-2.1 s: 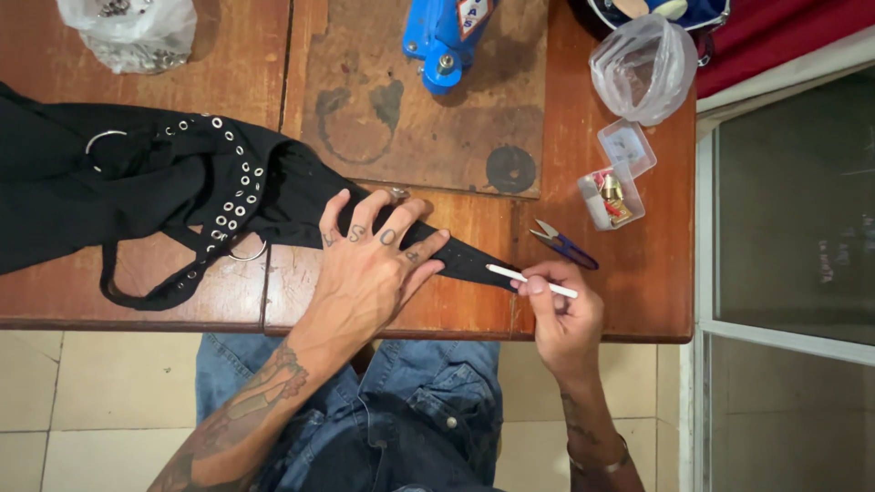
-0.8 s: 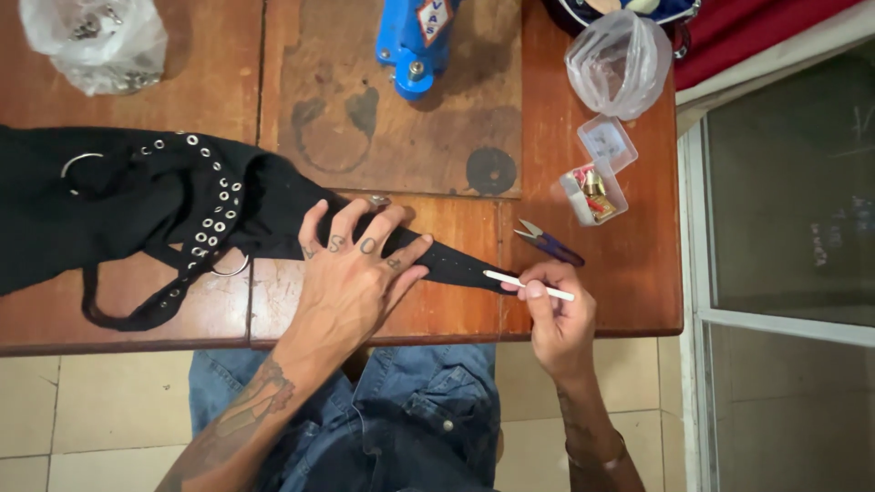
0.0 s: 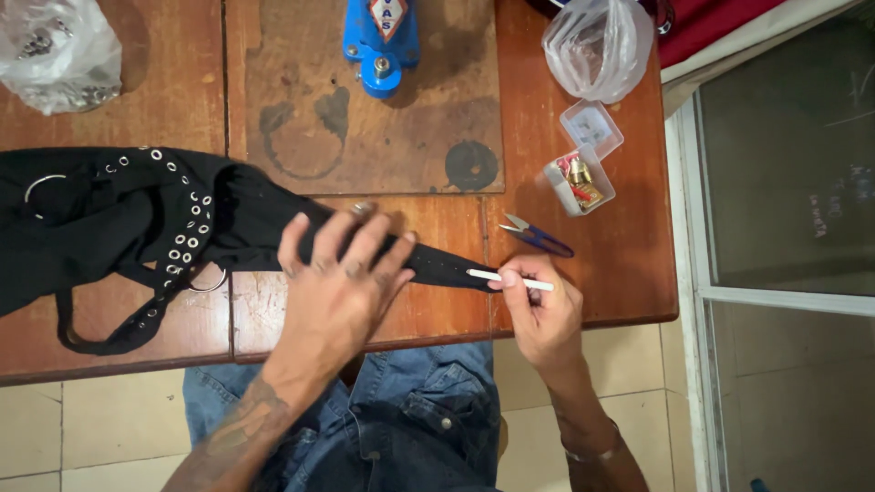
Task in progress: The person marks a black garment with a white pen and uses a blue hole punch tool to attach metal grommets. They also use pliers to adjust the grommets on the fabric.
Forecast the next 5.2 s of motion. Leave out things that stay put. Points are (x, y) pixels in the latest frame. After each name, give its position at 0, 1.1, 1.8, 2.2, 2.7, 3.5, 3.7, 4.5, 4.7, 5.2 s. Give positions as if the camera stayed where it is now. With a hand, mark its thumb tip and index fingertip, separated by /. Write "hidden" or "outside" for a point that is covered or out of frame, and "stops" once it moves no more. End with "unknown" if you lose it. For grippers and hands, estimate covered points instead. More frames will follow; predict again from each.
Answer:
white marking pen: (510, 279) (553, 286) (522, 284) (520, 280) (540, 281) (527, 287) (523, 287) (576, 282) (633, 259) (609, 240)
left hand: (411, 280)/(417, 250) (471, 322)/(473, 286) (472, 322)/(478, 284) (473, 320)/(479, 284) (473, 320)/(478, 284) (457, 327)/(478, 283) (454, 328)/(477, 283) (456, 326)/(475, 285) (463, 324)/(473, 288) (449, 333)/(466, 294)
right hand: (509, 273)/(502, 276) (536, 301)/(535, 280) (521, 281)/(510, 285) (514, 277)/(510, 272) (541, 280)/(533, 276) (525, 288)/(520, 285) (520, 286)/(515, 286) (566, 282)/(554, 276) (624, 261)/(620, 245) (590, 255)/(600, 235)

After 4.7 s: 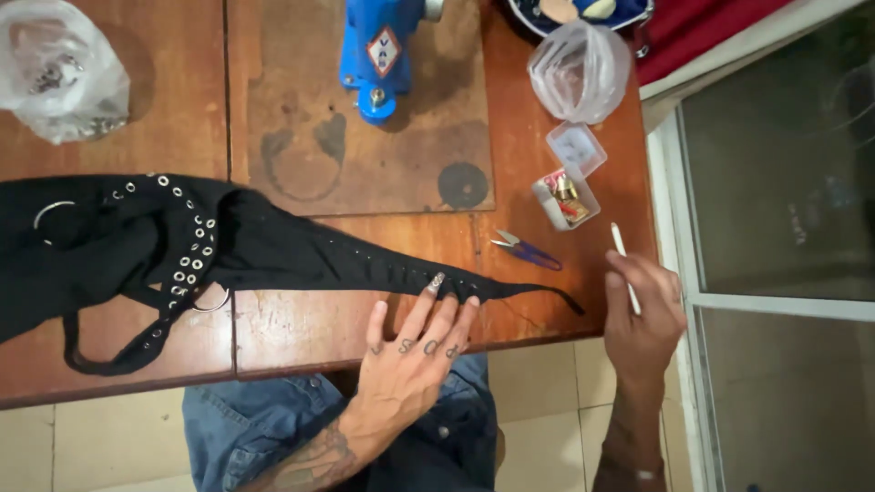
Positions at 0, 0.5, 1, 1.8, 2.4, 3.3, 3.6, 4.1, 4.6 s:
black garment with metal grommets: (171, 242) (164, 242) (163, 240) (166, 236) (182, 243) (358, 257) (370, 268) (361, 267) (399, 274)
white marking pen: (625, 268) (602, 251) (609, 235) (603, 138) (567, 139) stops
blue-handled thread snips: (528, 250) (528, 250) (555, 262) (634, 155) (528, 293) (596, 157) (622, 102) (428, 254) (488, 273)
left hand: (464, 333)/(473, 297) (451, 341)/(466, 303) (456, 346)/(467, 303) (466, 340)/(469, 301) (435, 341)/(443, 298) (142, 203)/(146, 228) (176, 232)/(181, 250) (287, 255)/(269, 233) (293, 286)/(315, 279)
right hand: (617, 270)/(612, 255) (584, 265)/(594, 245) (551, 269)/(558, 257) (612, 157)/(627, 157) (507, 291)/(506, 273) unknown

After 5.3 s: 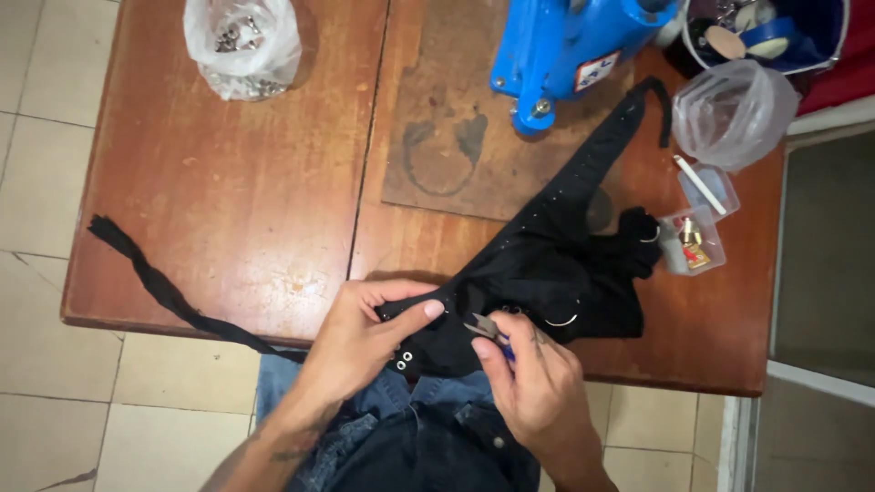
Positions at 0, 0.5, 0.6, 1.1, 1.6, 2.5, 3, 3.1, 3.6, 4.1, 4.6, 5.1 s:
black garment with metal grommets: (533, 280) (533, 280) (535, 281) (538, 285) (530, 272) (532, 286) (533, 284) (532, 282) (531, 279) (523, 262) (464, 374) (386, 426)
blue-handled thread snips: (495, 338) (475, 325) (476, 326) (471, 321) (525, 311) (473, 323) (472, 318) (508, 321) (561, 312) (535, 315) (556, 253) (554, 320)
left hand: (444, 304)/(457, 296) (448, 310)/(458, 300) (447, 311)/(457, 298) (447, 313)/(455, 302) (442, 301)/(453, 291) (448, 312)/(462, 307) (446, 310)/(459, 305) (444, 311)/(452, 309) (443, 285)/(453, 284) (450, 288)/(459, 315) (378, 399)/(387, 397) outside
right hand: (482, 342)/(491, 320) (461, 331)/(474, 318) (461, 330)/(475, 319) (462, 327)/(478, 326) (508, 317)/(518, 291) (461, 332)/(476, 333) (468, 329)/(481, 327) (494, 328)/(502, 311) (546, 314)/(555, 289) (505, 315)/(525, 277) (528, 284)/(536, 269) (531, 357)/(523, 341)

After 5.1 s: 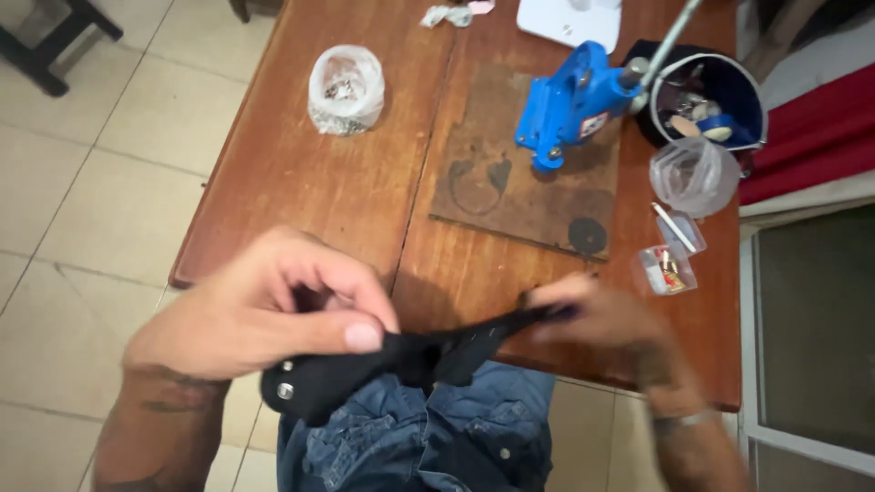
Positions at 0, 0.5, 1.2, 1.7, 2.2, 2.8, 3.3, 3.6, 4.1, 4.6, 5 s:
black garment with metal grommets: (437, 355) (644, 44) (548, 152) (528, 178) (510, 188) (507, 192) (526, 179) (528, 168) (506, 224) (483, 229) (488, 231)
blue-handled thread snips: (558, 312) (491, 249) (393, 156) (554, 292) (512, 294) (538, 301) (690, 84) (664, 161) (602, 191) (561, 211) (582, 228)
left hand: (384, 337)/(398, 351) outside (423, 287)/(430, 283) (449, 295)/(451, 288) (437, 287)/(442, 281) (439, 300)/(442, 293) (435, 302)/(435, 295) (435, 302)/(434, 293) (431, 302)/(429, 293) (440, 304)/(440, 294) (443, 308)/(442, 300)
right hand: (539, 342)/(533, 330) outside (384, 176)/(363, 135) (531, 273)/(529, 281) (474, 289)/(492, 263) (522, 297)/(532, 281) (635, 66)/(667, 72) (649, 130)/(627, 118) (663, 166)/(665, 173) (514, 214)/(551, 157) (556, 240)/(590, 214)

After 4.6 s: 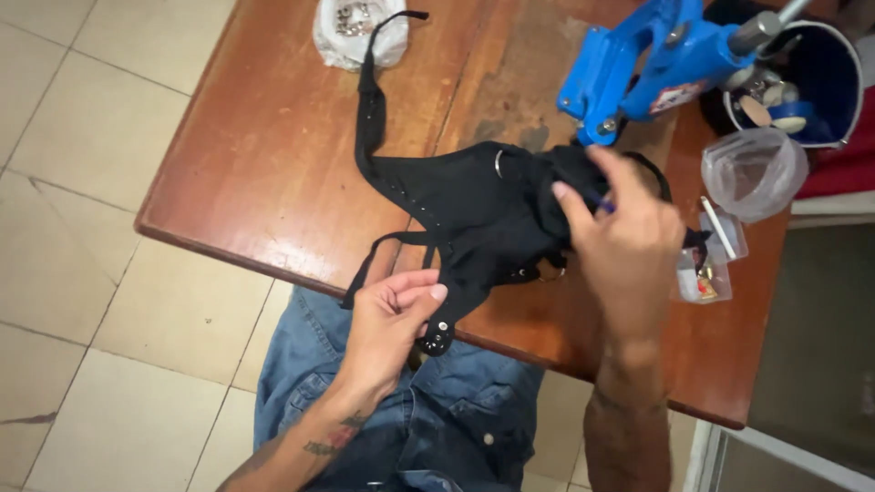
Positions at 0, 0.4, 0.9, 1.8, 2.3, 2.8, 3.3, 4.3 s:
black garment with metal grommets: (506, 212) (510, 213) (516, 180) (508, 206) (512, 206) (513, 177) (497, 193) (494, 192)
blue-handled thread snips: (603, 205) (620, 226) (458, 229) (512, 305) (531, 311) (442, 205) (498, 277) (462, 300)
left hand: (444, 288)/(445, 276) (446, 292)/(447, 282) (445, 292)/(444, 278) (442, 287)/(434, 254) (448, 304)/(425, 260) (436, 274)/(431, 262) (427, 274)/(437, 270) (424, 275)/(407, 279)
right hand: (546, 201)/(602, 138) (588, 237)/(631, 209) (451, 238)/(442, 218) (518, 303)/(495, 268) (506, 310)/(494, 274) (446, 204)/(434, 185) (484, 294)/(492, 268) (449, 310)/(462, 294)

